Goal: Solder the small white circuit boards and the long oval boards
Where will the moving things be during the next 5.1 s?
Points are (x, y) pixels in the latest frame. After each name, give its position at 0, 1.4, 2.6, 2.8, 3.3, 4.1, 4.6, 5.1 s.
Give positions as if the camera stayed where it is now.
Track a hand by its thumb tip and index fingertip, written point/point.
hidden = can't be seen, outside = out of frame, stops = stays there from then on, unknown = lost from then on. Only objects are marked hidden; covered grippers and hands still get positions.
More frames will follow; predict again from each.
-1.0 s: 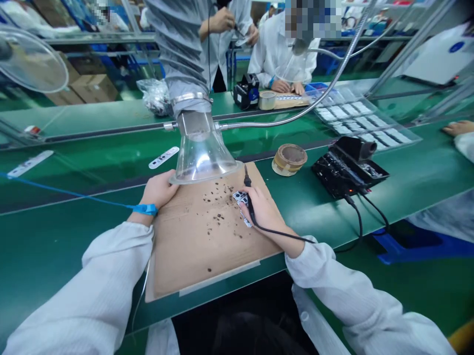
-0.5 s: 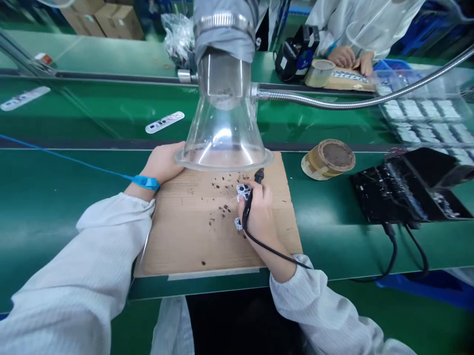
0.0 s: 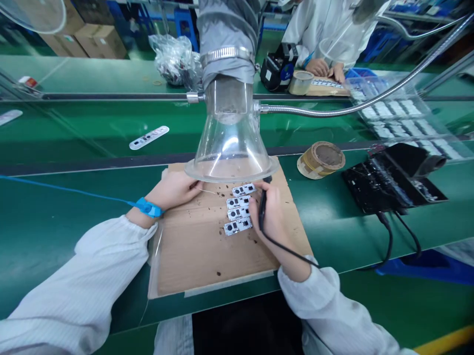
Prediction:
black soldering iron: (263, 202) (299, 186) (294, 196) (294, 196) (294, 194) (294, 193) (298, 197) (296, 198)
thin silver solder wire: (159, 244) (194, 227) (197, 228) (199, 228) (200, 229) (202, 228) (199, 230) (199, 231)
left hand: (202, 182)/(202, 184) (230, 186)/(222, 190) (231, 188)/(224, 192) (232, 188)/(226, 191) (233, 189)/(229, 191) (234, 183)/(230, 188) (231, 195)/(222, 197) (231, 195)/(222, 197)
right hand: (253, 198)/(254, 184) (293, 179)/(287, 186) (282, 191)/(282, 194) (285, 189)/(282, 193) (285, 188)/(283, 192) (286, 186)/(282, 190) (289, 188)/(286, 196) (287, 189)/(285, 197)

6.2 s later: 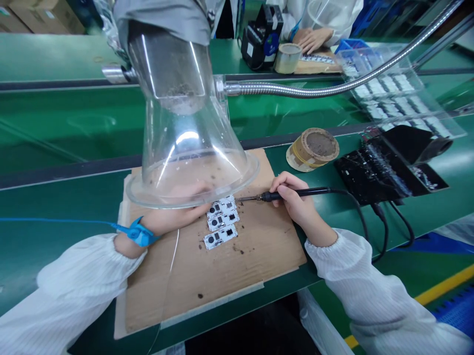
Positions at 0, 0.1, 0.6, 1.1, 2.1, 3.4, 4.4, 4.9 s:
black soldering iron: (285, 194) (284, 195) (282, 195) (291, 188) (309, 210) (289, 222) (289, 219) (288, 218)
thin silver solder wire: (176, 248) (176, 248) (177, 248) (175, 244) (167, 255) (169, 259) stops
left hand: (214, 199)/(205, 204) (214, 197)/(207, 202) (213, 198)/(208, 199) (212, 198)/(213, 197) (214, 211)/(208, 210) (214, 210)/(212, 211) (217, 212)/(215, 212) (218, 212)/(215, 213)
right hand: (274, 184)/(273, 192) (273, 184)/(272, 193) (272, 184)/(271, 192) (283, 175)/(278, 185) (309, 199)/(298, 201) (280, 212)/(278, 218) (281, 210)/(278, 215) (279, 208)/(277, 214)

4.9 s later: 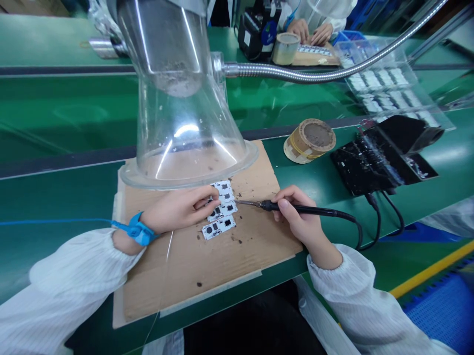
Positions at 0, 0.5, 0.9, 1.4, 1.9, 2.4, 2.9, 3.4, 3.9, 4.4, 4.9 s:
black soldering iron: (286, 207) (285, 207) (294, 207) (290, 222) (287, 221) (287, 221) (286, 221) (285, 220) (291, 212) (370, 173) (276, 225)
thin silver solder wire: (170, 248) (170, 248) (173, 244) (164, 258) (166, 258) (167, 258) (168, 257) (168, 258) (167, 257) (150, 252) (181, 218)
left hand: (217, 203)/(214, 204) (218, 202)/(214, 205) (210, 194)/(213, 199) (215, 214)/(210, 219) (217, 214)/(211, 219) (218, 214)/(213, 219) (218, 214)/(213, 219) (219, 213)/(214, 217) (213, 209)/(212, 213) (191, 193)/(189, 194) (173, 216)/(173, 219)
right hand: (278, 198)/(275, 204) (277, 198)/(274, 204) (290, 197)/(283, 201) (280, 210)/(279, 219) (280, 209)/(277, 218) (279, 209)/(275, 218) (276, 209)/(273, 217) (276, 209)/(273, 217) (287, 200)/(280, 207) (367, 163)/(361, 160) (260, 218)/(264, 214)

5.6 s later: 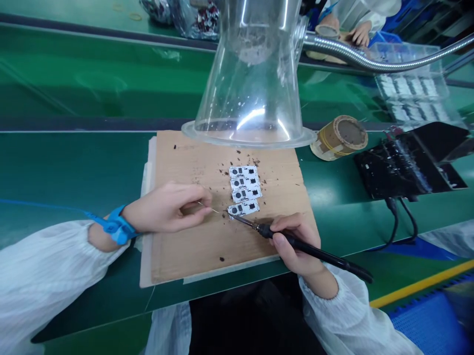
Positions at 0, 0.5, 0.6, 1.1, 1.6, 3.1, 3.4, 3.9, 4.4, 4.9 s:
black soldering iron: (290, 241) (289, 242) (289, 242) (290, 242) (289, 242) (295, 216) (292, 215) (292, 216) (297, 215) (293, 215)
thin silver solder wire: (212, 209) (218, 212) (218, 212) (220, 211) (220, 212) (174, 226) stops
left hand: (209, 208)/(203, 213) (212, 209)/(206, 213) (213, 208)/(207, 213) (215, 210)/(208, 214) (214, 209)/(208, 214) (213, 188)/(209, 194) (216, 189)/(210, 195) (217, 190)/(213, 196) (218, 189)/(213, 196) (218, 186)/(211, 192)
right hand: (270, 233)/(273, 231) (270, 233)/(273, 232) (271, 233)/(273, 232) (271, 234)/(272, 233) (270, 232)/(273, 231) (277, 210)/(277, 208) (276, 208)/(276, 209) (274, 210)/(276, 209) (281, 206)/(281, 206) (276, 207)/(276, 208)

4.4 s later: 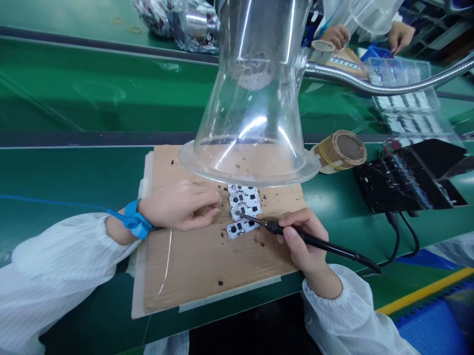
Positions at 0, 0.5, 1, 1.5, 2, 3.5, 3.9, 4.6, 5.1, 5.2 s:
black soldering iron: (298, 236) (294, 236) (293, 234) (296, 232) (296, 226) (287, 223) (291, 223) (325, 208) (375, 194) (388, 191)
thin silver solder wire: (170, 251) (170, 251) (171, 251) (171, 251) (171, 249) (173, 247) (172, 247) (171, 252) (176, 234) (177, 234)
left hand: (216, 207)/(211, 214) (216, 204)/(209, 210) (216, 203)/(208, 209) (215, 202)/(208, 208) (214, 203)/(206, 209) (213, 200)/(210, 204) (214, 199)/(209, 204) (215, 201)/(205, 210) (212, 200)/(207, 201) (212, 191)/(212, 190)
right hand: (282, 226)/(281, 225) (277, 226)/(276, 228) (276, 225)/(276, 227) (280, 223)/(278, 224) (283, 216)/(280, 217) (272, 213)/(270, 214) (276, 212)/(274, 214) (317, 195)/(310, 199) (374, 177)/(372, 175) (377, 177)/(376, 174)

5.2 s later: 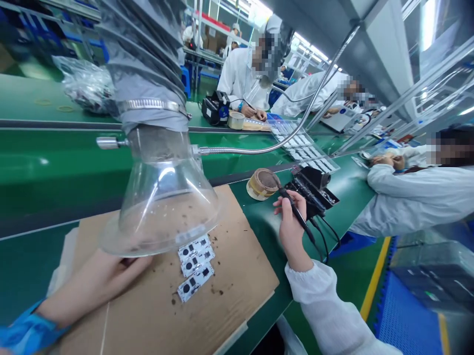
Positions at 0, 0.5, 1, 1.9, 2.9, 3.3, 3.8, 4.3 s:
black soldering iron: (292, 204) (240, 239) (236, 248) (232, 247) (232, 247) (233, 245) (235, 244) (239, 243)
thin silver solder wire: (106, 325) (88, 348) (94, 348) (98, 344) (96, 340) (97, 340) (98, 343) (98, 344)
left hand: (153, 249)/(157, 246) (142, 251)/(146, 259) (153, 256)/(163, 259) (162, 254)/(171, 252) (163, 247)/(180, 224) (161, 245)/(177, 236) (162, 249)/(172, 248) (164, 250)/(171, 250)
right hand: (283, 197)/(283, 193) (226, 232)/(227, 231) (215, 242)/(215, 242) (210, 241)/(215, 253) (211, 241)/(216, 250) (213, 238)/(215, 243) (216, 237)/(216, 239) (219, 236)/(218, 237)

